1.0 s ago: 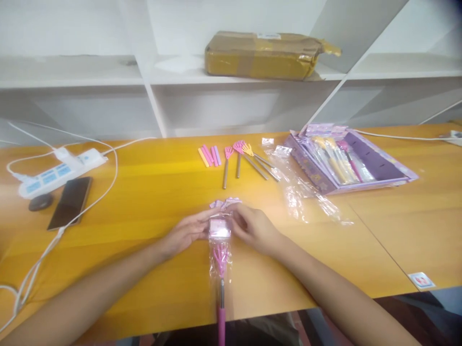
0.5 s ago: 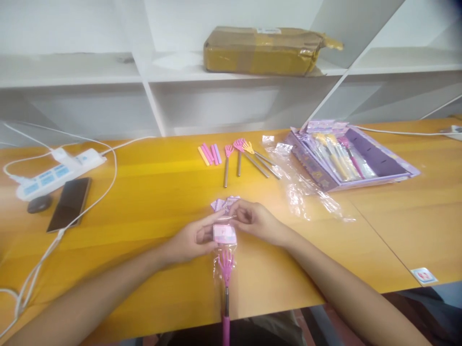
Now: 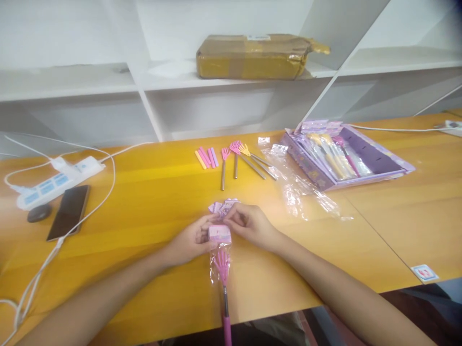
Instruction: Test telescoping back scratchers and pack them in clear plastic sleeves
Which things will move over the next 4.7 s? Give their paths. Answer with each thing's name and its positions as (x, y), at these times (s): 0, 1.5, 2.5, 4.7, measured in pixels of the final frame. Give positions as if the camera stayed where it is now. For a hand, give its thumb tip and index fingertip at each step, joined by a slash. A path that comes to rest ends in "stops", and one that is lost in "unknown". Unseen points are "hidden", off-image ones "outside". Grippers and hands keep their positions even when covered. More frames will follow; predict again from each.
pink back scratcher in clear sleeve: (224, 284) (213, 286) (227, 299) (318, 142)
left hand: (219, 244)/(221, 215) (217, 232)/(214, 224) (225, 258)/(229, 242) (221, 250)/(230, 235)
right hand: (224, 220)/(230, 224) (212, 236)/(222, 224) (224, 250)/(214, 228) (318, 136)/(320, 145)

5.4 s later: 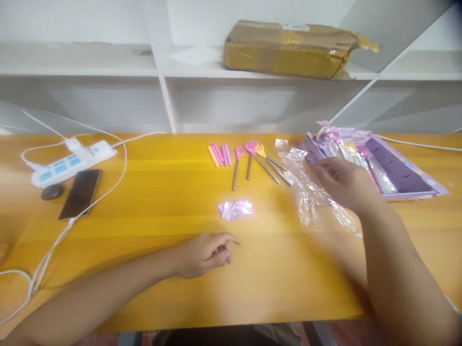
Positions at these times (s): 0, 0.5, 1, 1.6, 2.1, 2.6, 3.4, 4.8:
pink claw with telescoping metal shaft: (265, 165) (265, 165) (265, 165) (263, 162) (260, 161) (293, 147) (270, 216) (257, 216)
pink handle grip: (217, 154) (217, 154) (217, 154) (218, 155) (221, 159) (210, 163) (218, 237) (210, 235)
yellow handle grip: (213, 156) (213, 156) (213, 156) (214, 158) (217, 162) stops
left hand: (228, 253)/(238, 246) (216, 216)/(221, 219) (214, 159)/(211, 143) (223, 171)/(216, 139) (223, 174)/(221, 143) (206, 164)/(207, 151) (219, 237)/(225, 230) (216, 233)/(215, 232)
right hand: (315, 171)/(312, 169) (276, 196)/(274, 202) (273, 163)/(276, 168) (266, 168)/(273, 172) (265, 171)/(267, 171) (274, 160)/(277, 169) (255, 213)/(249, 220) (312, 179)/(283, 173)

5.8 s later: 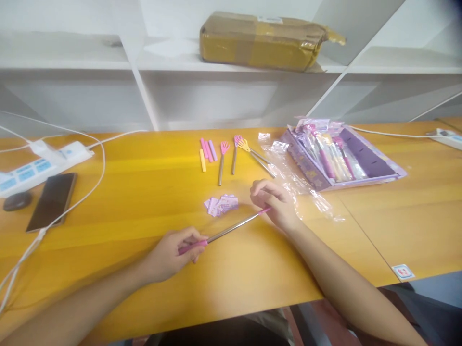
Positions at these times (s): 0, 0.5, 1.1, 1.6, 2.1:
pink claw with telescoping metal shaft: (239, 225) (230, 233) (231, 238) (223, 250) (225, 241)
left hand: (203, 245)/(204, 246) (202, 250)/(205, 245) (205, 252)/(206, 249) (204, 258)/(205, 256) (202, 250)/(203, 246)
right hand: (257, 191)/(256, 197) (241, 213)/(243, 224) (239, 214)/(240, 226) (227, 221)/(225, 233) (229, 217)/(217, 216)

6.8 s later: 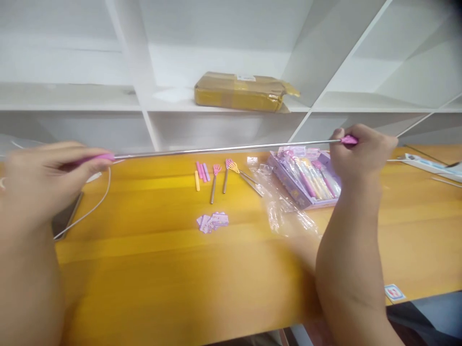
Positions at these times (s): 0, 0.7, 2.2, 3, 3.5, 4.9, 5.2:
pink claw with telescoping metal shaft: (235, 148) (238, 154) (204, 188) (202, 197) (201, 186) (221, 134) (237, 133)
pink handle grip: (95, 160) (147, 173) (177, 195) hidden hidden hidden (44, 145)
left hand: (107, 153)/(105, 153) (154, 174)/(162, 168) (180, 199)/(177, 193) (183, 204)/(179, 202) (167, 193)/(165, 191) unknown
right hand: (335, 135)/(344, 144) (292, 140)/(295, 145) (217, 187)/(223, 191) (210, 197)/(214, 198) (231, 179)/(229, 182) (336, 140)/(320, 129) unknown

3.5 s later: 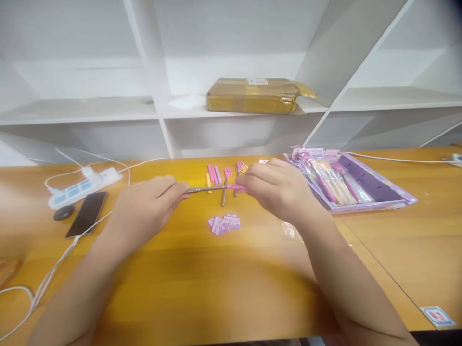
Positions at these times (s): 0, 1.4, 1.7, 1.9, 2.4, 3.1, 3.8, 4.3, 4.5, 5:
pink claw with telescoping metal shaft: (214, 188) (233, 138) (249, 138) (249, 138) (257, 137) (239, 143) (222, 184) (215, 195) stops
pink handle grip: hidden hidden (85, 153) (91, 153) (90, 153) (86, 155) (181, 188) (188, 194) stops
right hand: (243, 182)/(241, 185) (358, 142)/(339, 131) unknown

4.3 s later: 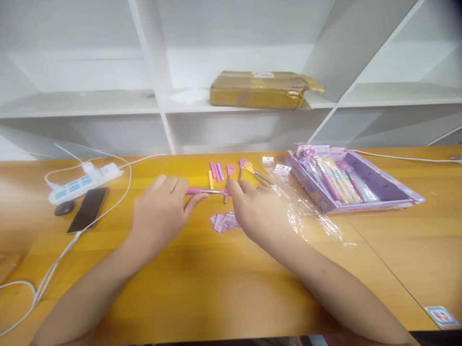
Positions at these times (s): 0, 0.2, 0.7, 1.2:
right hand: (246, 196)/(235, 188) (241, 195)/(239, 198) (237, 192)/(242, 200) (235, 195)/(241, 199)

